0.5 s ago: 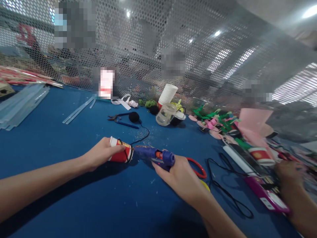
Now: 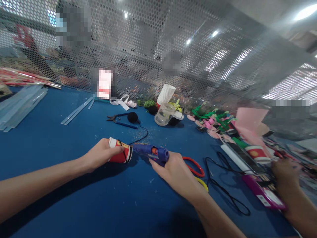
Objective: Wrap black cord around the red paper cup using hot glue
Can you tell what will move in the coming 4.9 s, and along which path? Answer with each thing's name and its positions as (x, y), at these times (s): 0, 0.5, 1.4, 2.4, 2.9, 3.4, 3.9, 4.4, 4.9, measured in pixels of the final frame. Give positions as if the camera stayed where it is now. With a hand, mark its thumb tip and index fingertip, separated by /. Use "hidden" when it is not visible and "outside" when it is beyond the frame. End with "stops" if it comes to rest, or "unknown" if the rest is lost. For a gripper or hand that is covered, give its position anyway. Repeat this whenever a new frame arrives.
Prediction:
blue hot glue gun: (154, 153) (155, 155) (159, 157) (180, 150) stops
black cord: (138, 140) (138, 141) (137, 140) (129, 139) (133, 134) (134, 137) (131, 137) stops
left hand: (126, 147)/(121, 155) (126, 147)/(121, 154) (127, 146)/(124, 151) (125, 152)/(126, 152) (127, 150)/(125, 153) (129, 149)/(125, 155) (129, 152)/(125, 157) (129, 154)/(128, 156) (128, 155)/(126, 158)
right hand: (156, 159)/(159, 166) (155, 159)/(159, 167) (156, 162)/(158, 166) (131, 141)/(133, 142) (134, 138)/(134, 139) (138, 135)/(135, 134) (136, 139)/(132, 137) (134, 141)/(131, 140) (134, 142)/(131, 141)

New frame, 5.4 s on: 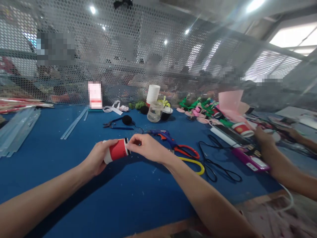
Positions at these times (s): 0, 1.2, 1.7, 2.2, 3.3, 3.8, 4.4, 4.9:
red paper cup: (116, 151) (113, 137) stops
blue hot glue gun: (165, 137) (160, 134) (163, 123) (158, 118) (161, 119) (160, 120) (160, 122) (159, 122)
translucent glue stick: (86, 114) (86, 114) (86, 107) (85, 99) (137, 148) (135, 149) (130, 152) (131, 154)
black cord: (128, 143) (140, 125) stops
left hand: (120, 140)/(123, 143) (103, 125)/(95, 130) (88, 114)/(87, 116) (91, 107)/(89, 106) (145, 148)/(144, 149) (148, 141)/(143, 151) (146, 139)/(140, 152) (144, 143)/(144, 155)
right hand: (128, 144)/(131, 147) (169, 140)/(167, 136) (171, 130)/(170, 124) (158, 125)/(155, 130) (162, 124)/(157, 128) (162, 126)/(156, 131) (158, 131)/(154, 134) (157, 135)/(159, 142)

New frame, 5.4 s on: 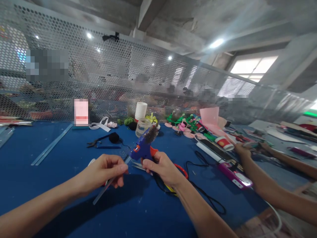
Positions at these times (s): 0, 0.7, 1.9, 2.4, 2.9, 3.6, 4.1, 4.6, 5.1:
red paper cup: (93, 163) (93, 163) (93, 163) (93, 163) (99, 175) (121, 167) (117, 169) (117, 169) (110, 167)
blue hot glue gun: (144, 146) (141, 150) (136, 148) (135, 150) (145, 150) (144, 152) (138, 157) (139, 157) (142, 161)
translucent glue stick: (112, 180) (111, 186) (121, 191) (139, 188) (190, 158) (189, 168) (177, 164) (178, 166) (188, 159)
black cord: (127, 147) (127, 147) (127, 147) (127, 147) (127, 147) (128, 163) (124, 161) (125, 161) (125, 154)
left hand: (131, 166)/(125, 175) (132, 164)/(126, 174) (136, 164)/(130, 174) (137, 165)/(131, 178) (105, 161)/(97, 174) (127, 159)/(128, 165) (130, 173)/(129, 174) (131, 176)/(130, 175) (120, 160)/(115, 165)
right hand: (141, 161)/(143, 165) (137, 165)/(144, 167) (142, 159)/(143, 148) (137, 157)/(138, 149) (139, 160)/(138, 163) (136, 160)/(136, 160) (131, 166)/(128, 167) (132, 165)/(129, 164) (138, 169)/(141, 177)

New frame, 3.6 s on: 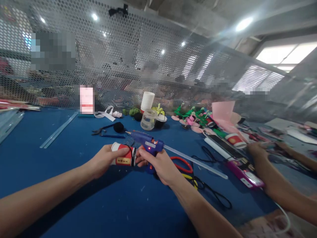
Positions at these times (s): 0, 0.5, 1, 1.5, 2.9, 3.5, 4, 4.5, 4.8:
red paper cup: (123, 155) (120, 157) (120, 157) (113, 154) stops
blue hot glue gun: (148, 142) (141, 147) (142, 147) (145, 151) (144, 157) (144, 158) (143, 159) (144, 157) (144, 156)
translucent glue stick: (195, 161) (183, 157) (184, 159) (195, 152) (201, 161) (203, 163) (203, 163) (203, 160) (202, 160)
black cord: (131, 152) (127, 150) (128, 150) (128, 143) (130, 147) stops
left hand: (130, 149)/(131, 154) (133, 162)/(131, 163) (133, 164)/(133, 163) (122, 149)/(117, 153) stops
right hand: (139, 149)/(139, 150) (134, 156)/(131, 157) (135, 155)/(131, 154) (141, 159)/(143, 166) (139, 164)/(146, 175) (139, 166)/(147, 177) (139, 167)/(148, 178) (140, 165)/(147, 176) (140, 163)/(148, 175)

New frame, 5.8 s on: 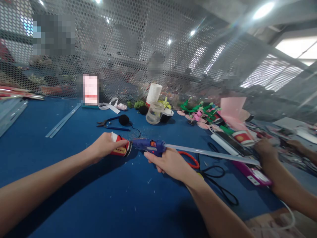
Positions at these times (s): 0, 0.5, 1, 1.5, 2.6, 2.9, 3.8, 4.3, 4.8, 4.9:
blue hot glue gun: (150, 145) (150, 145) (150, 146) (151, 149) (151, 151) (152, 147) (150, 146) (151, 139) (156, 132) (157, 131)
translucent glue stick: (212, 154) (210, 151) (212, 155) (218, 158) (217, 155) (216, 153) (212, 153) (205, 139) (178, 132) (180, 132)
right hand: (147, 153)/(152, 164) (147, 153)/(153, 164) (147, 154)/(153, 166) (147, 156)/(155, 170) (148, 159)/(156, 172) (148, 155)/(154, 166) (147, 153)/(152, 164) (148, 146)/(152, 152) (153, 133)/(157, 139) (154, 133)/(159, 139)

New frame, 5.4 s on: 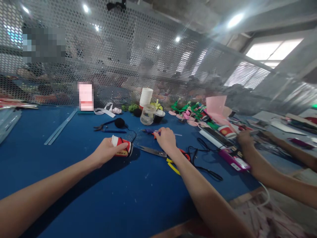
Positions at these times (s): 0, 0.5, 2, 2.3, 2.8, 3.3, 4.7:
blue hot glue gun: (153, 133) (159, 135) stops
left hand: (129, 144)/(125, 148) (129, 140)/(128, 152) (131, 144)/(130, 151) (132, 145)/(132, 150) (131, 145)/(132, 151) (131, 144)/(131, 148) (132, 148)/(130, 155)
right hand: (153, 132)/(155, 134) (128, 148)/(132, 150) (137, 141)/(135, 139) (137, 141)/(135, 139) (137, 141)/(135, 140) (138, 139)/(136, 138) (139, 139)/(130, 138)

